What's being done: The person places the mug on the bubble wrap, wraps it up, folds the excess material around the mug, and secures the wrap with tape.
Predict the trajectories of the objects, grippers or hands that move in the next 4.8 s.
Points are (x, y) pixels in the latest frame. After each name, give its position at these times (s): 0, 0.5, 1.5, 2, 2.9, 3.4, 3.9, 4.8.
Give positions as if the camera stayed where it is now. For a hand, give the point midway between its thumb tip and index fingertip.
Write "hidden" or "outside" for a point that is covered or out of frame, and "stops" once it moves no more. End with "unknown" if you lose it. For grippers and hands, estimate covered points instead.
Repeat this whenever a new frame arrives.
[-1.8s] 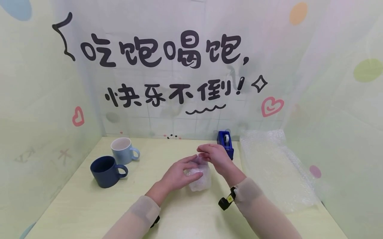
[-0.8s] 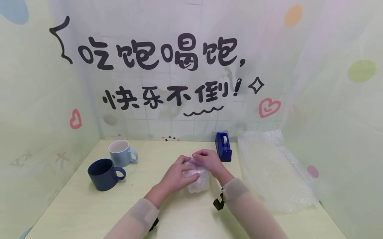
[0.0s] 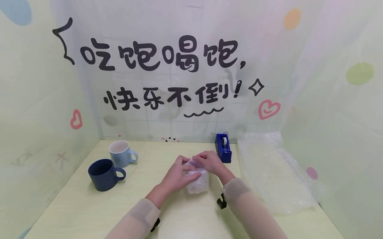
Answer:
bubble-wrapped pink mug: (197, 178) (197, 178) (194, 174) (195, 171) (197, 153) (201, 143) stops
left hand: (193, 172) (193, 172) (182, 167) (183, 166) (186, 154) (189, 147) (189, 149) (173, 177)
right hand: (188, 159) (189, 159) (191, 183) (202, 176) (205, 155) (203, 147) (204, 148) (251, 175)

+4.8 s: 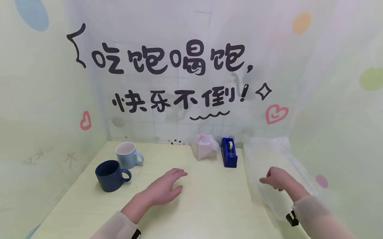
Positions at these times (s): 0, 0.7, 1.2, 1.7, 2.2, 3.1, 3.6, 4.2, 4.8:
clear bubble wrap sheet: (280, 176) (281, 176) (278, 169) (258, 171) (227, 189) (193, 196) stops
right hand: (258, 180) (259, 184) (263, 164) (226, 173) (210, 222) (211, 204) (215, 194) unknown

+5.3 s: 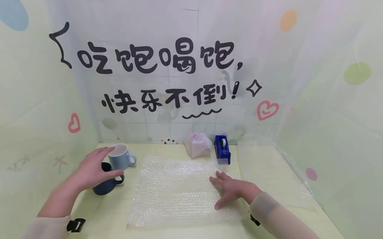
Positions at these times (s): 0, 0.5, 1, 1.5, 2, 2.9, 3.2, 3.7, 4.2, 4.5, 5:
dark blue mug: (104, 181) (103, 178) (103, 178) (103, 179) (112, 166) (189, 173) (192, 176) stops
left hand: (114, 161) (99, 169) (97, 170) (97, 171) (109, 159) (184, 169) (187, 171) (188, 171) (189, 169) (189, 172) (187, 173)

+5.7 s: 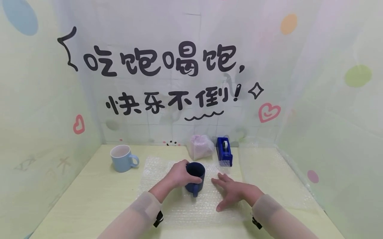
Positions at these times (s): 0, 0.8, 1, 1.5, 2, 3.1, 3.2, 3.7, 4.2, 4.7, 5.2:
left hand: (191, 174) (190, 175) (190, 175) (190, 175) (191, 176) (158, 160) (150, 161) (152, 162) (182, 162) (186, 170) (181, 176)
right hand: (209, 193) (221, 170) (218, 168) (197, 171) (196, 173) stops

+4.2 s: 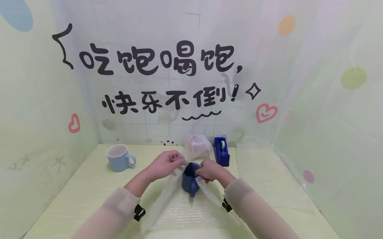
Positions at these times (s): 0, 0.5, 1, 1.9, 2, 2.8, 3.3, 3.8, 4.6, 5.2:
clear bubble wrap sheet: (187, 196) (188, 197) (188, 198) (190, 198) (190, 198) (195, 199) (197, 198) (198, 198) stops
left hand: (179, 162) (183, 170) (178, 176) (179, 177) (178, 177) stops
right hand: (194, 174) (197, 174) (194, 174) (194, 173) (194, 172) (192, 171) (189, 168) (189, 168) (186, 221) (186, 223)

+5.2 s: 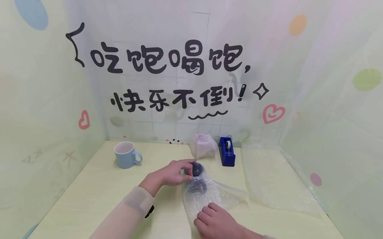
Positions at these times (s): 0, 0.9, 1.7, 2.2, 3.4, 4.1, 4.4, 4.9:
clear bubble wrap sheet: (205, 195) (198, 183) (196, 182) (195, 185) (195, 185) (200, 183) (198, 186) (197, 187)
left hand: (185, 178) (183, 178) (188, 167) (188, 175) (188, 181) (188, 176) (185, 171) (186, 170)
right hand: (191, 221) (189, 168) (195, 178) (191, 179) (190, 178) (200, 172) (198, 176) (195, 176)

